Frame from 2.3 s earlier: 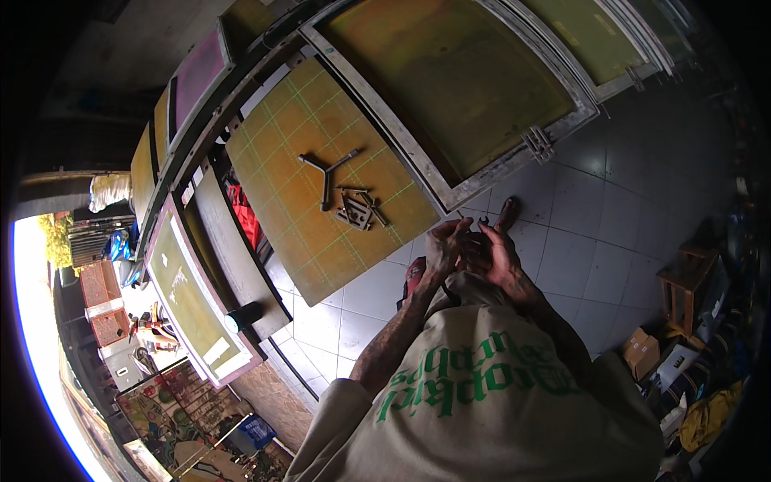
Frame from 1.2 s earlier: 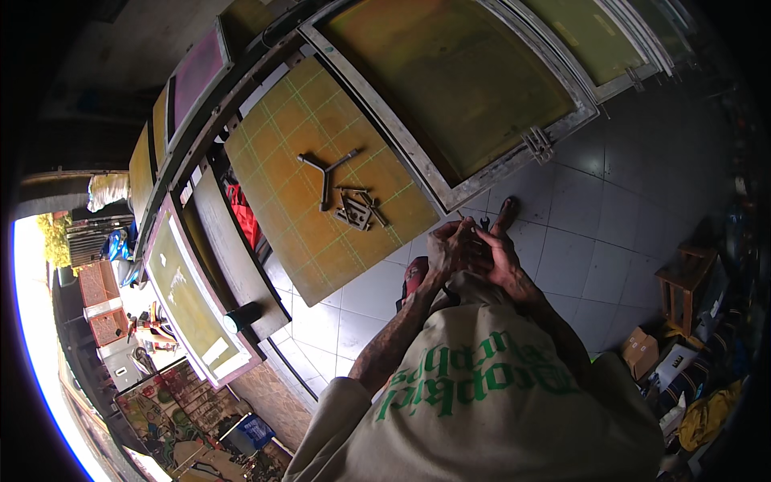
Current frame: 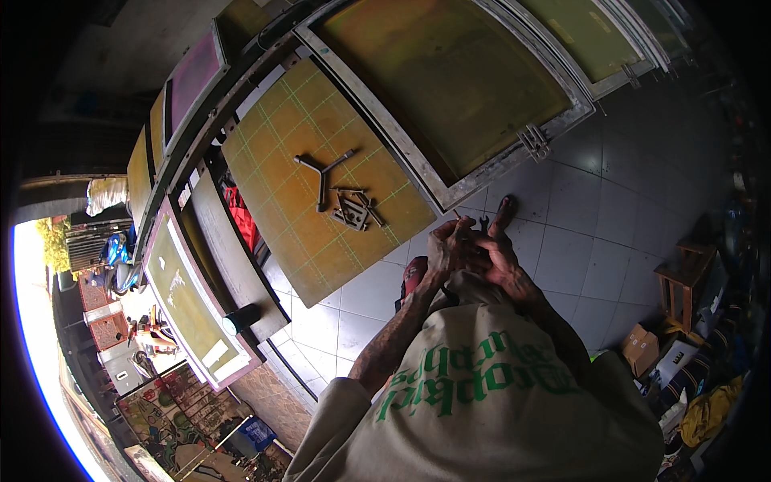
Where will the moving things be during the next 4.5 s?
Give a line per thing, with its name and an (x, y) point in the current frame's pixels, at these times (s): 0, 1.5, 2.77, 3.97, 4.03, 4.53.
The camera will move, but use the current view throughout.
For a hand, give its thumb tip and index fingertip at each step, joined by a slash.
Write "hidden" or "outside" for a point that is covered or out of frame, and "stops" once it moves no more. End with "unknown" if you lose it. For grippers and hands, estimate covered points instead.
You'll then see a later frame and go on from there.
small open-end wrench: (484, 228) (481, 228) (501, 233) (524, 192) (523, 193) (528, 187)
metal bolt: (458, 216) (457, 216) (345, 220) hidden hidden hidden
left hand: (467, 219)/(471, 223) (468, 222)/(476, 225) (355, 223)/(356, 232) (500, 145)/(490, 125) (499, 146)/(489, 126) (496, 153)/(492, 135)
right hand: (475, 230)/(464, 233) (481, 229)/(470, 237) (505, 241)/(495, 240) (528, 190)/(522, 197) (522, 192)/(517, 201) (521, 182)/(524, 203)

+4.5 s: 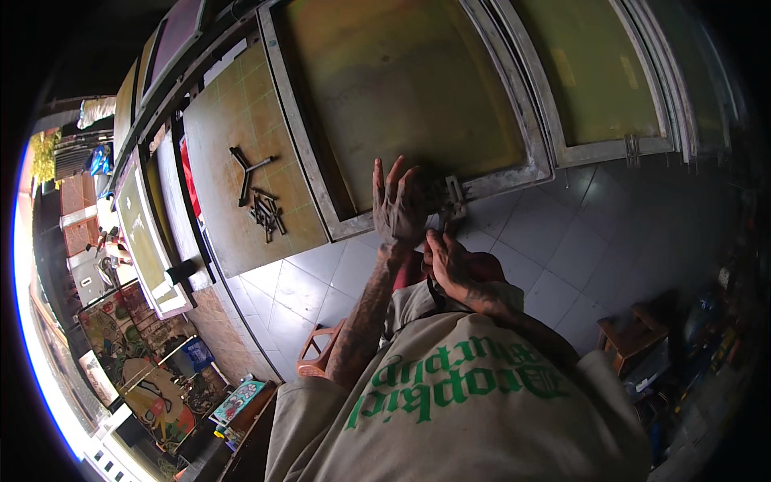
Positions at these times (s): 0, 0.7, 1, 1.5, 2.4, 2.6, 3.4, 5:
small open-end wrench: (438, 233) (462, 203) hidden hidden (453, 228) (463, 226) (479, 206) (467, 211)
left hand: (416, 189)/(416, 170) (418, 188)/(414, 169) (426, 189)/(417, 168) (427, 188)/(421, 173) (418, 189)/(416, 172) (419, 191)/(418, 177) (421, 192)/(420, 175) (442, 218)/(443, 205)
right hand: (432, 227)/(428, 247) (463, 204)/(489, 206) (448, 201)/(446, 192) (465, 248)/(477, 249) (454, 229)/(443, 247) (463, 229)/(458, 250) (476, 205)/(508, 223) (462, 213)/(465, 199)

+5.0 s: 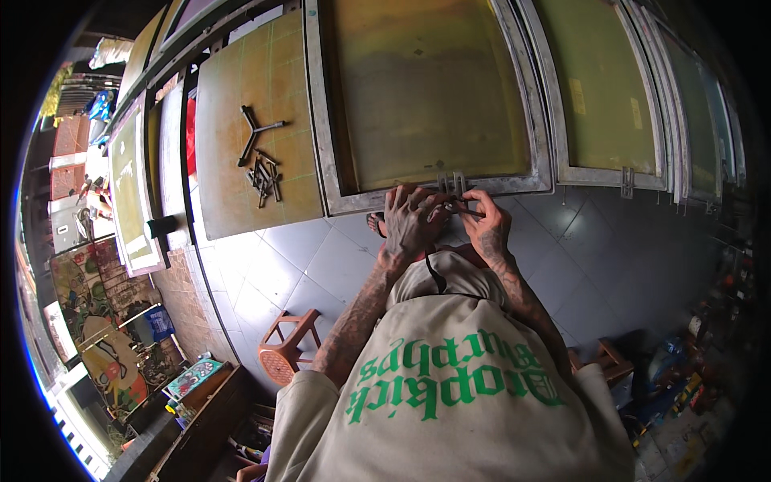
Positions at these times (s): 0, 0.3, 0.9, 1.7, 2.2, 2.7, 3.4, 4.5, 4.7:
right hand: (461, 212)/(468, 198) (461, 213)/(466, 197) (460, 209)/(467, 197) (466, 213)/(469, 198) (462, 210)/(466, 196) (471, 214)/(472, 219) (468, 206)/(476, 215) (460, 205)/(469, 196) (463, 205)/(465, 194)

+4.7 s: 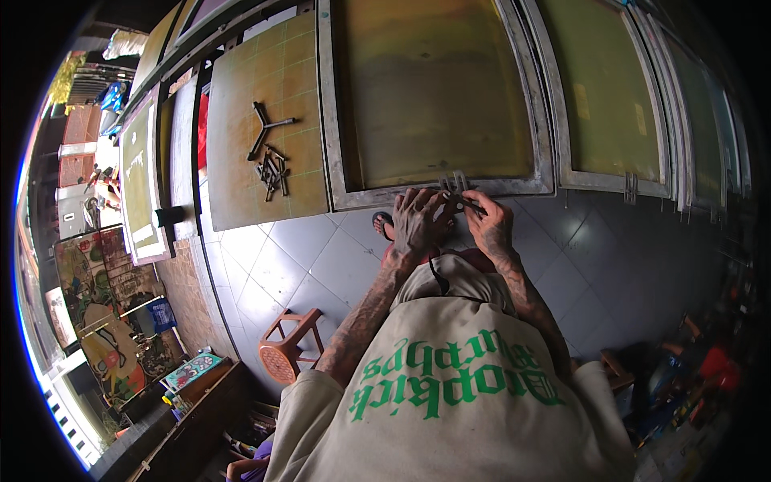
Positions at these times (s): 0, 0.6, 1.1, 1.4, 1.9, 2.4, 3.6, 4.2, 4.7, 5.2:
small open-end wrench: (471, 206) (466, 221) (463, 222) (471, 216) (472, 202) (462, 187) hidden (449, 228) (466, 231) (491, 215)
slotted metal bracket: (454, 190) (457, 193) (457, 195) (458, 195) (458, 195) (459, 197) (461, 205) stops
left hand: (447, 212)/(445, 199) (452, 213)/(451, 197) (450, 212)/(450, 197) (448, 214)/(450, 197) (443, 214)/(451, 193) (448, 214)/(447, 181) (447, 213)/(453, 182) (442, 208)/(452, 183) (448, 203)/(456, 186) (447, 200)/(459, 191)
right hand: (464, 206)/(467, 195) (471, 222)/(464, 241) (469, 219)/(463, 237) (473, 215)/(474, 232) (475, 201)/(481, 207) (472, 185)/(477, 181) (452, 232)/(444, 234) (448, 233)/(445, 229) (464, 234)/(463, 233) (484, 216)/(488, 214)

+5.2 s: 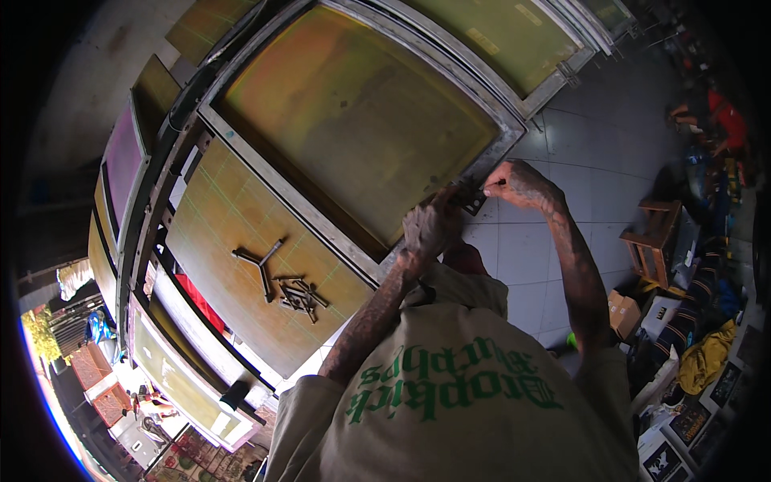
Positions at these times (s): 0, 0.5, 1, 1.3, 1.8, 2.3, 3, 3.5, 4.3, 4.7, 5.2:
small open-end wrench: (492, 186) hidden hidden hidden (466, 192) (471, 191) (477, 190) (482, 194) (505, 176) (503, 178) (524, 166)
left hand: (453, 205)/(456, 190) (455, 209)/(452, 202) (451, 221)/(443, 210) (467, 208)/(464, 195) (479, 207)/(464, 196) (473, 203)/(463, 191) (478, 202)/(464, 190) (476, 201)/(471, 193) (475, 204)/(469, 190) (470, 202)/(465, 192) (463, 205)/(455, 203)
right hand: (488, 191)/(488, 187) (453, 173)/(452, 175) (448, 211)/(443, 198) (470, 196)/(477, 192) (484, 199)/(479, 191) (485, 202)/(477, 195) (472, 193)/(489, 194) (501, 197)/(489, 183) (528, 167)/(519, 163) (493, 178)/(494, 177) (472, 189)/(474, 180)

